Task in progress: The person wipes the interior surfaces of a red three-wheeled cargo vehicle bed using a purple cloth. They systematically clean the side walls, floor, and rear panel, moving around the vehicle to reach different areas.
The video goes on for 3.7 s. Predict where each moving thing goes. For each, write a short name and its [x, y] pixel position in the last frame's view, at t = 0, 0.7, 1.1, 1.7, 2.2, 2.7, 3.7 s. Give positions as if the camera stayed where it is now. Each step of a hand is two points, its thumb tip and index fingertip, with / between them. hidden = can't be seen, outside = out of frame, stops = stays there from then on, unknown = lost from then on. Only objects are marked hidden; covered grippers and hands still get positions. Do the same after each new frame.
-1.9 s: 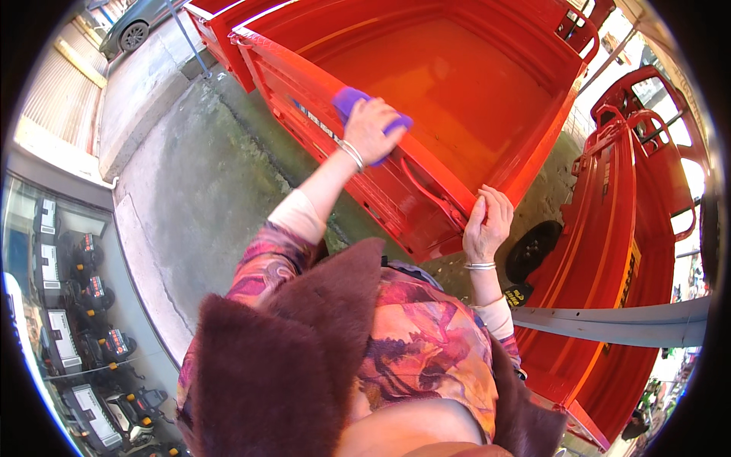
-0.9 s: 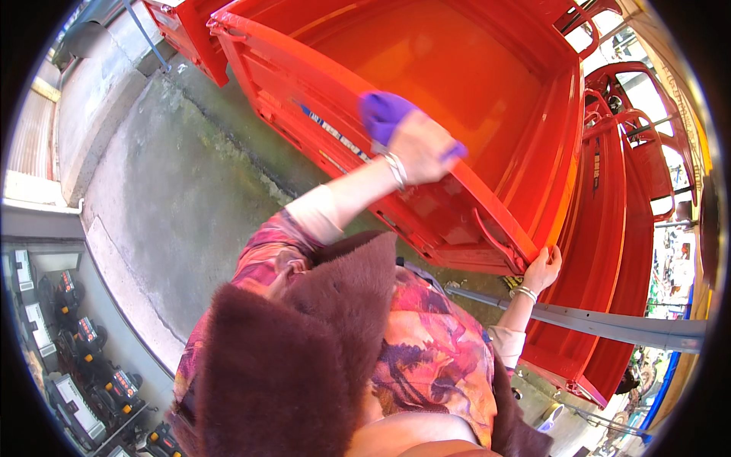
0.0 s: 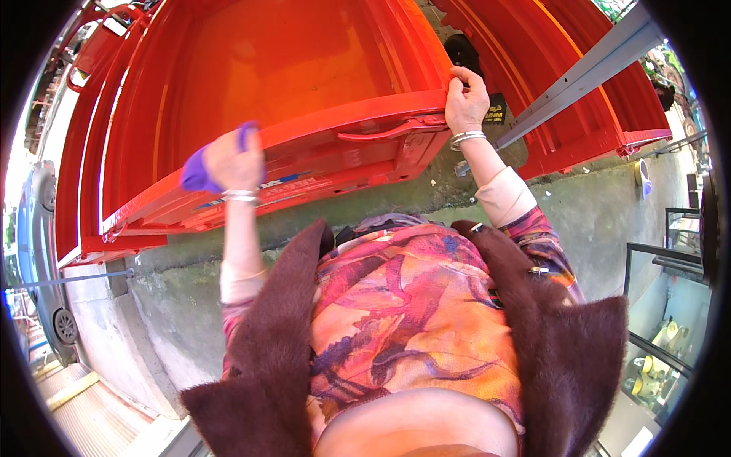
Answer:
purple cloth: [210, 167] [376, 110] [406, 104] [469, 193] [476, 147] [457, 131] [433, 206]
left hand: [251, 132]/[244, 135] [440, 99]/[431, 87] [450, 127]/[459, 113] [465, 180]/[468, 173] [267, 143]/[259, 141] [224, 132]/[223, 140] [210, 145]/[214, 151]
right hand: [455, 79]/[453, 71] [485, 122]/[478, 114] [487, 158]/[480, 157] [479, 193]/[462, 175] [495, 134]/[492, 120] [473, 153]/[469, 144] [430, 196]/[432, 196]

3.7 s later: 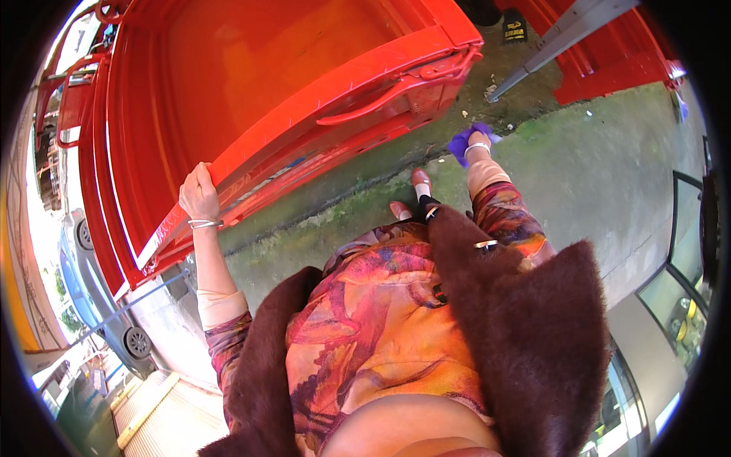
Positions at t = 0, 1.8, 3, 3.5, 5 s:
purple cloth: [468, 143] [473, 115] [307, 206] [320, 151] [157, 269]
left hand: [199, 164]/[208, 165] [216, 145]/[224, 155] [279, 210]/[264, 201] [319, 156]/[297, 147] [151, 271]/[146, 271]
right hand: [463, 132]/[466, 131] [484, 101]/[485, 97] [312, 192]/[308, 192] [334, 129]/[328, 125] [262, 82]/[276, 80]

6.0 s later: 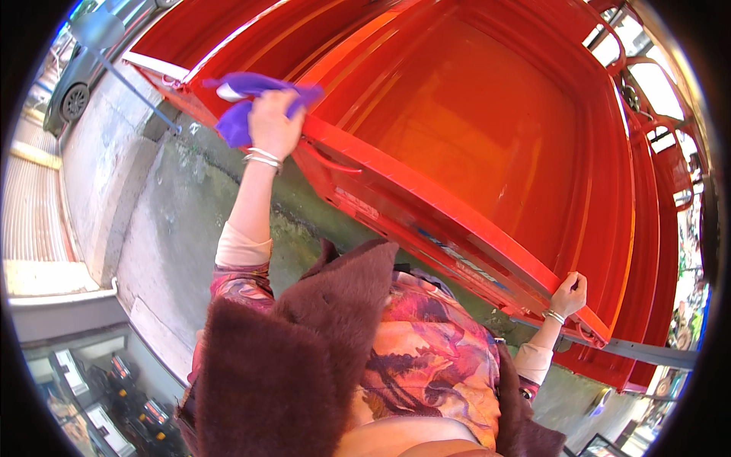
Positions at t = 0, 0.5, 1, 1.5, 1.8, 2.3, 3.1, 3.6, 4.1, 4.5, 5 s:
purple cloth: [254, 106] [325, 58] [302, 83] [308, 175] [422, 223] [463, 256] [410, 202] [296, 163] [296, 180] [335, 209] [354, 182]
left hand: [297, 103]/[290, 91] [362, 57]/[361, 47] [307, 79]/[312, 72] [299, 150]/[302, 142] [417, 200]/[415, 188] [462, 230]/[463, 218] [393, 181]/[382, 175] [303, 152]/[289, 151] [291, 169]/[288, 168] [326, 195]/[321, 191] [383, 184]/[370, 174]
right hand: [576, 272]/[573, 274] [571, 271]/[567, 277] [568, 266]/[565, 273] [559, 257]/[554, 267] [573, 275]/[569, 275] [576, 285]/[570, 290] [568, 251]/[563, 258] [563, 267]/[560, 273] [567, 275]/[562, 281] [579, 280]/[570, 283] [576, 271]/[567, 273]

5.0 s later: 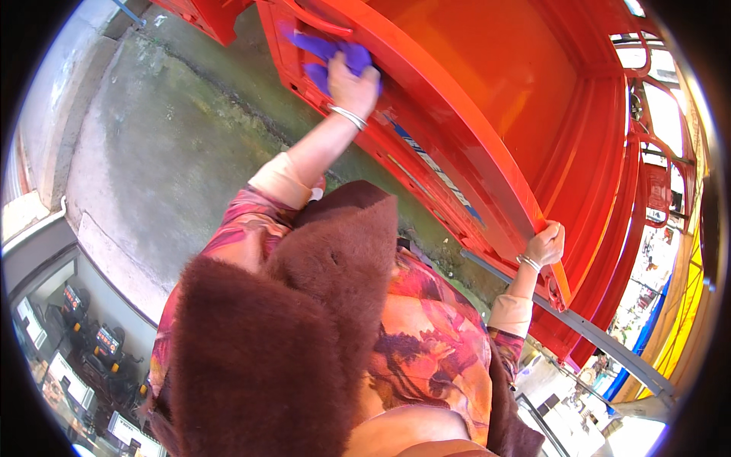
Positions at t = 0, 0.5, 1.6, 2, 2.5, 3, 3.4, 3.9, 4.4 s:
purple cloth: [336, 63] [434, 196] [426, 201] [457, 234] [479, 122] outside outside outside outside
left hand: [370, 71]/[357, 58] [435, 191]/[433, 177] [434, 192]/[425, 190] [461, 228]/[457, 221] [490, 145]/[500, 130] outside outside outside outside
right hand: [556, 225]/[546, 224] [553, 207]/[545, 210] [545, 214]/[537, 221] [533, 205]/[531, 212] [531, 201]/[529, 209] [541, 209]/[537, 214] [544, 213]/[538, 219] [547, 223]/[543, 224] [449, 54]/[444, 68]

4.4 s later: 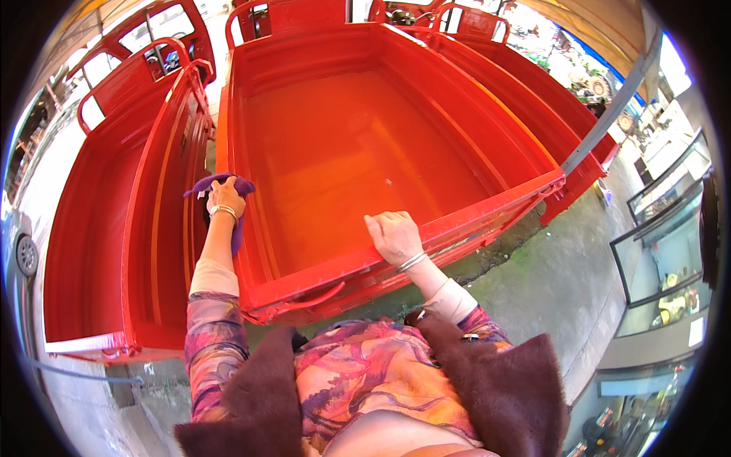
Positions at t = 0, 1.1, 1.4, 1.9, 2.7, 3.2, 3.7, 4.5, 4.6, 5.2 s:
purple cloth: [226, 197] [236, 141] [235, 161] [238, 240] [130, 348] [170, 334] [193, 325] [203, 232] [200, 212] [199, 114]
left hand: [238, 198]/[234, 180] [239, 142]/[236, 127] [243, 164]/[242, 148] [250, 234]/[249, 223] [121, 340]/[114, 336] [182, 320]/[169, 309] [150, 299]/[165, 278] [149, 316]/[149, 320] [148, 319]/[149, 323] [156, 344]/[155, 343]
right hand: [374, 221]/[382, 229] [401, 231]/[401, 236] [400, 227]/[399, 233] [394, 214]/[393, 218] [442, 186]/[436, 190] [291, 325]/[285, 324] [189, 339]/[177, 313] [190, 222]/[196, 200] [187, 202]/[194, 183] [194, 111]/[198, 99]

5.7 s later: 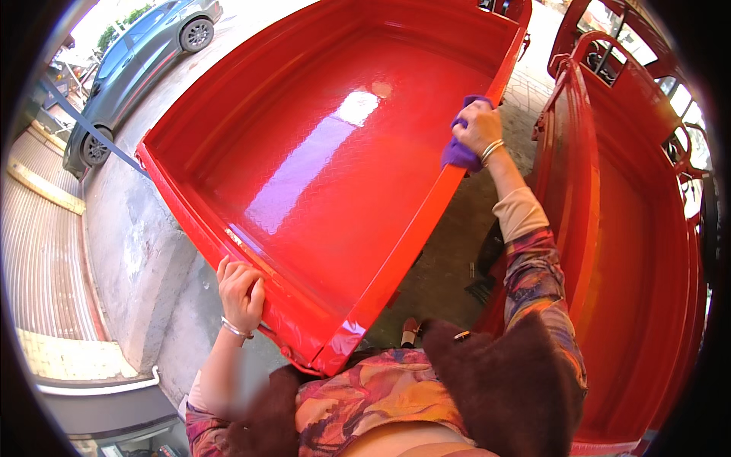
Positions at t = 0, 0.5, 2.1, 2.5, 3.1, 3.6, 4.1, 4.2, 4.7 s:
purple cloth: [465, 139] [342, 320] [374, 417] [216, 333] [228, 229] [221, 198] [250, 244] [250, 244] [208, 202]
left hand: [262, 283]/[261, 280] [279, 253]/[280, 253] [363, 411]/[363, 383] [212, 311]/[199, 292] [226, 211]/[228, 207] [224, 182]/[224, 180] [264, 235]/[266, 229] [263, 236]/[263, 230] [216, 193]/[219, 189]
right hand: [457, 125]/[461, 121] [347, 311]/[340, 307] [400, 401]/[391, 394] [347, 348]/[341, 339] [305, 320]/[301, 316] [305, 285]/[324, 289] [301, 287]/[319, 293] [302, 289]/[318, 295] [336, 295]/[341, 296]

